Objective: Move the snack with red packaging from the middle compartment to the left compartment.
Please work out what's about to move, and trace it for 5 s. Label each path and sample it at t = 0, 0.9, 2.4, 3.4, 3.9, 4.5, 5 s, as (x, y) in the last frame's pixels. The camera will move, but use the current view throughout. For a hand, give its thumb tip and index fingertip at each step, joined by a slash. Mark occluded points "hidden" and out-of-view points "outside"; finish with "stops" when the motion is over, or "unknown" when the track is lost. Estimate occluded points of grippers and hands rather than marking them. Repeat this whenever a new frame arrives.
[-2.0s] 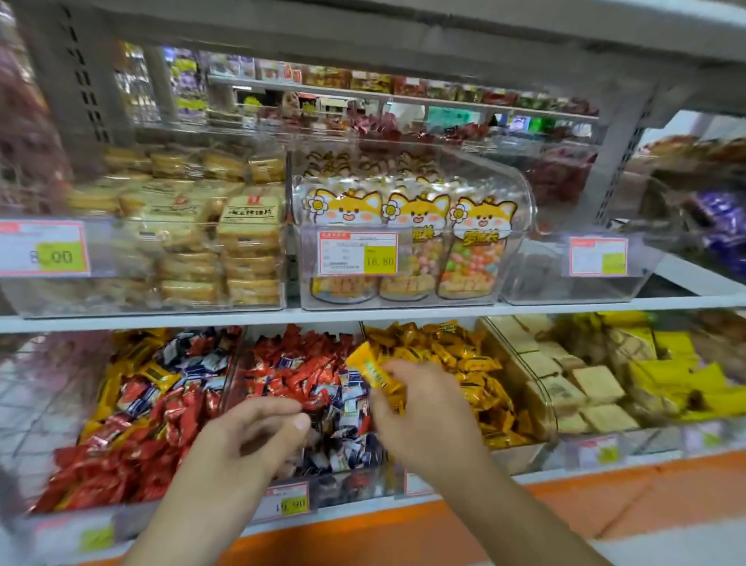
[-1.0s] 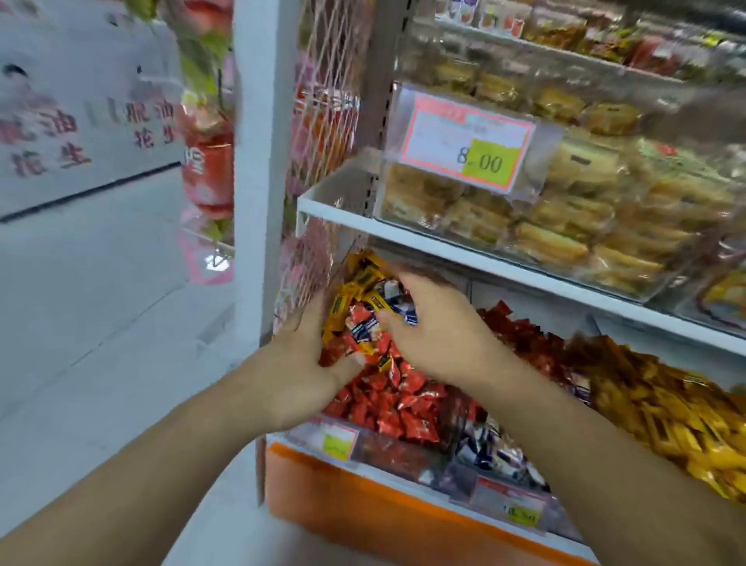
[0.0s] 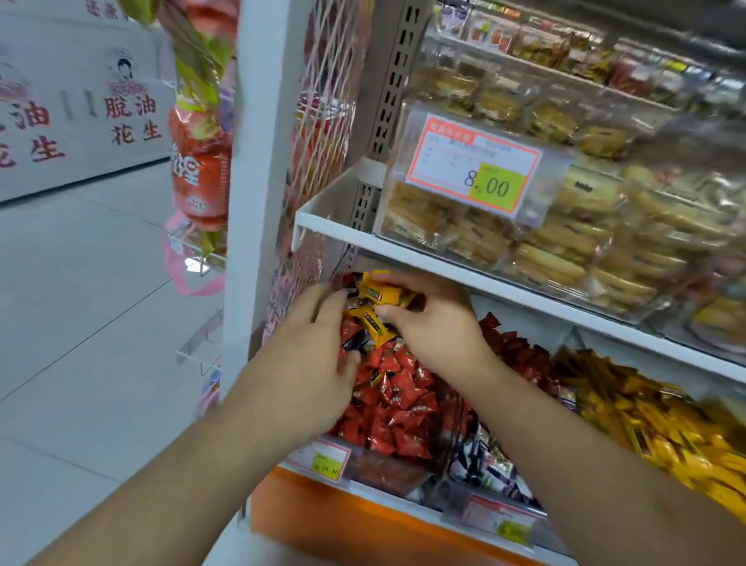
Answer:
yellow wrapped candy: (382, 293) (734, 438) hidden hidden hidden hidden hidden
yellow wrapped candy: (372, 324) (578, 425) (662, 495) hidden hidden hidden hidden
yellow wrapped candy: hidden (377, 326) (377, 326) (377, 326) (367, 319) (340, 316) (337, 322)
left hand: (361, 345)/(347, 277) (612, 446)/(624, 404) (676, 514)/(707, 479) (372, 358)/(374, 301) (351, 380)/(325, 289) (342, 375)/(331, 294) (348, 373)/(333, 290)
right hand: (377, 305)/(372, 276) (699, 432)/(728, 395) (698, 506)/(688, 494) (569, 435)/(559, 403) (370, 333)/(370, 304) (324, 331)/(332, 312) (324, 339)/(328, 315)

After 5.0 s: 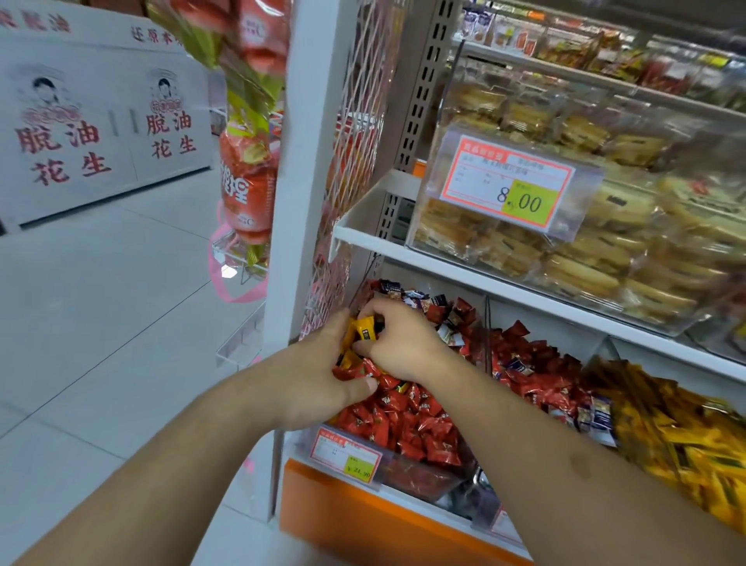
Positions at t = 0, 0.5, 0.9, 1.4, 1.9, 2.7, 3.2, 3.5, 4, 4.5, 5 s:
yellow wrapped candy: (366, 329) (375, 330) (470, 364) outside hidden hidden hidden hidden hidden hidden hidden
yellow wrapped candy: (347, 343) (347, 354) (418, 352) (549, 438) (654, 495) (675, 468) hidden hidden hidden hidden hidden
yellow wrapped candy: hidden hidden hidden hidden hidden hidden (383, 372) (383, 372) (380, 374) (377, 377) (420, 367)
left hand: (379, 379)/(364, 299) (382, 376)/(360, 300) (442, 369)/(452, 329) (644, 489)/(656, 462) outside (575, 475)/(602, 444) (386, 380)/(357, 300) (377, 398)/(347, 301) (375, 395)/(348, 305) (377, 402)/(353, 303) (409, 365)/(404, 303)
right hand: (354, 346)/(358, 322) (357, 346)/(363, 327) (447, 360)/(454, 349) outside outside (741, 497)/(719, 453) (542, 433)/(524, 403) (413, 378)/(400, 346) (370, 373)/(369, 364) (377, 384)/(367, 362) (415, 376)/(414, 355)

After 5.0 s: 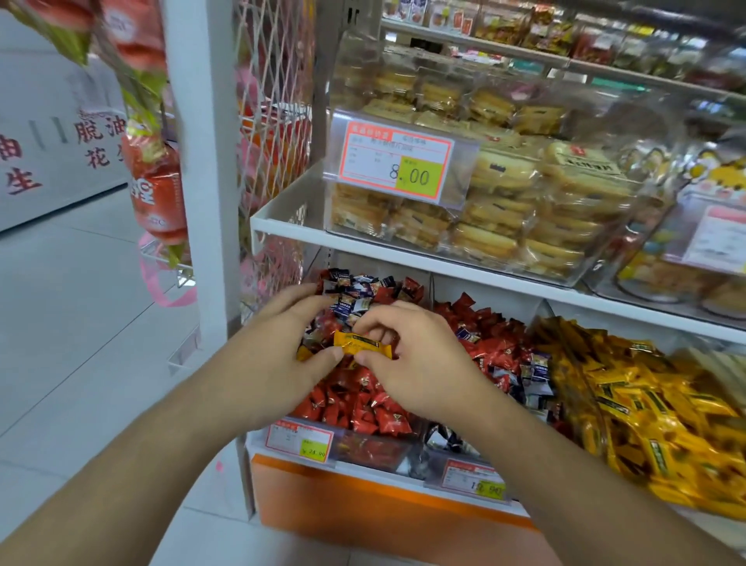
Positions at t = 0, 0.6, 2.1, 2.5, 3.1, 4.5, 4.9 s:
yellow wrapped candy: (361, 345) (623, 375) hidden hidden hidden hidden hidden
yellow wrapped candy: hidden hidden (366, 363) (365, 359) (443, 388) hidden hidden
yellow wrapped candy: hidden hidden hidden hidden hidden (345, 374) (361, 350)
left hand: (345, 344)/(338, 287) (531, 416)/(522, 383) (366, 361)/(371, 348) (362, 368)/(363, 345) (437, 404)/(449, 363) (345, 383)/(356, 364) (355, 354)/(361, 342)
right hand: (356, 354)/(353, 335) (631, 386)/(637, 360) (422, 392)/(409, 348) (425, 393)/(411, 350) (453, 401)/(453, 382) (453, 400)/(437, 363) (465, 406)/(450, 368)

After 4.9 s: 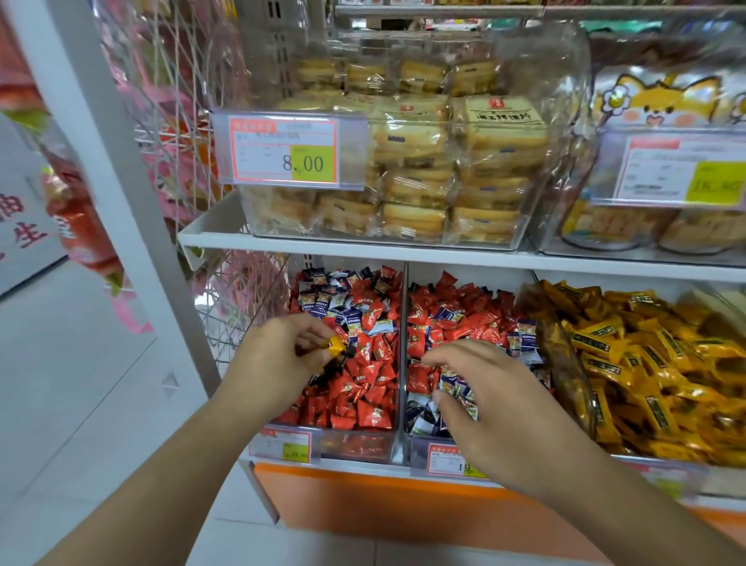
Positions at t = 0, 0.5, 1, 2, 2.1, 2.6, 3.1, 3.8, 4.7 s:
yellow wrapped candy: (333, 347) (445, 401) (627, 333) hidden hidden hidden hidden hidden hidden
yellow wrapped candy: hidden (311, 362) (311, 362) (265, 361) (270, 362) (285, 344) (583, 338) hidden hidden
left hand: (328, 352)/(331, 339) (455, 409)/(439, 360) (443, 366)/(437, 351) (277, 417)/(244, 313) (273, 420)/(244, 313) (280, 413)/(245, 309) (372, 401)/(373, 331) (293, 374)/(264, 293) (272, 427)/(246, 312)
right hand: (433, 389)/(415, 352) (455, 407)/(455, 383) (594, 336)/(624, 309) (264, 370)/(266, 339) (264, 382)/(268, 348) (304, 344)/(304, 340) (599, 334)/(603, 336) (466, 362)/(454, 328) (329, 353)/(327, 342)

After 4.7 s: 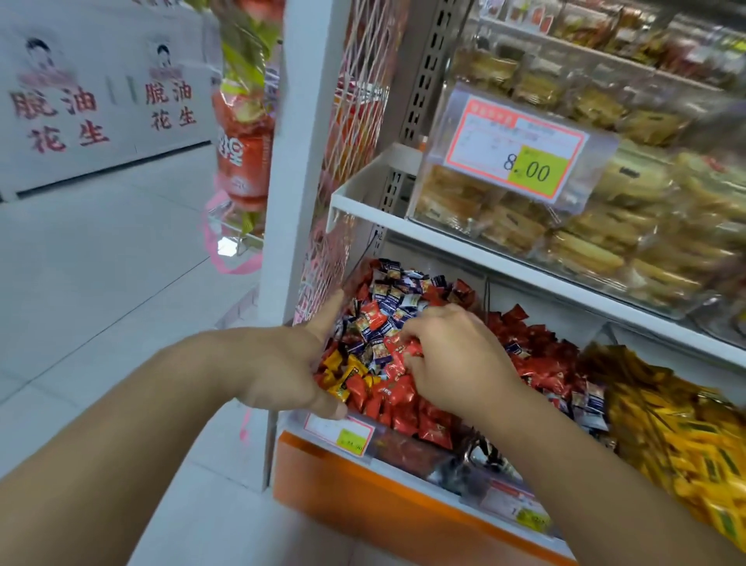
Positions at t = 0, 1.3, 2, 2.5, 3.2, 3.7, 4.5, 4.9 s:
yellow wrapped candy: (352, 370) (500, 396) (687, 424) hidden hidden hidden hidden hidden
yellow wrapped candy: hidden hidden hidden hidden (361, 386) (364, 387) (458, 376) (610, 443)
yellow wrapped candy: hidden hidden hidden hidden (333, 387) (333, 387) (436, 340) (518, 385)
left hand: (347, 411)/(342, 287) (503, 393)/(490, 400) (438, 373)/(444, 320) (367, 337)/(345, 279) (367, 318)/(347, 276) (371, 314)/(347, 276) (461, 356)/(464, 365) (574, 417)/(559, 435)
right hand: (406, 353)/(403, 341) (481, 409)/(496, 394) (642, 415)/(654, 379) (426, 380)/(414, 338) (398, 368)/(398, 370) (360, 377)/(367, 377) (489, 337)/(488, 334) (624, 432)/(637, 435)

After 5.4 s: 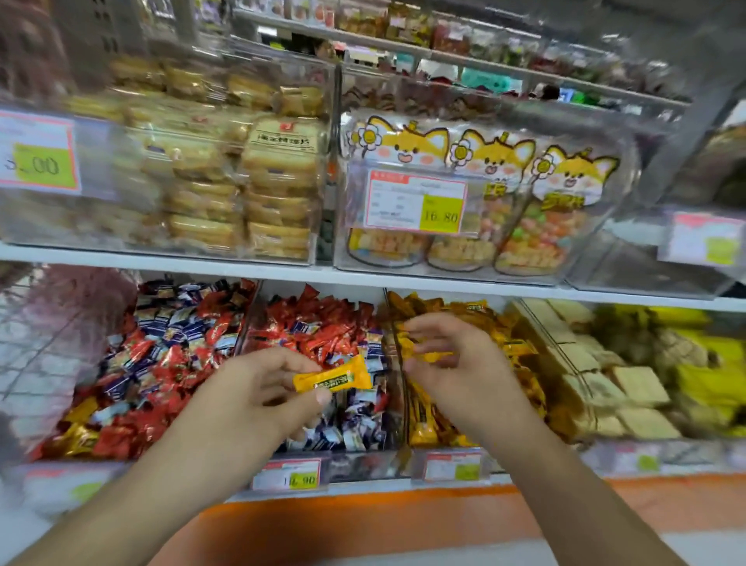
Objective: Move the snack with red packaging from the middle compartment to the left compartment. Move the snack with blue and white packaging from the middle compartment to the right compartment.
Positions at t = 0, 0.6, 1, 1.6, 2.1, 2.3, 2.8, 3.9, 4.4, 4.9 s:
yellow wrapped candy: (335, 378) (463, 335) hidden hidden hidden hidden hidden hidden hidden hidden
yellow wrapped candy: (78, 439) (78, 439) (78, 439) (78, 439) (70, 440) (79, 434) (70, 392) (466, 340) hidden hidden
yellow wrapped candy: hidden hidden hidden hidden hidden hidden hidden (326, 390) (427, 400) (515, 351)
left hand: (327, 395)/(324, 386) (314, 397)/(314, 382) (203, 372)/(205, 336) (29, 419)/(42, 327) (7, 433)/(26, 329) outside/(25, 328) (40, 414)/(45, 327) (333, 398)/(330, 378) (427, 400)/(409, 375) (352, 360)/(355, 353)
right hand: (405, 356)/(402, 329) (444, 325)/(469, 318) (370, 351)/(369, 322) (92, 408)/(73, 380) (68, 452)/(72, 423) (66, 446)/(67, 428) (76, 359)/(69, 367) (437, 338)/(455, 318) (432, 405)/(422, 363) (493, 353)/(508, 322)

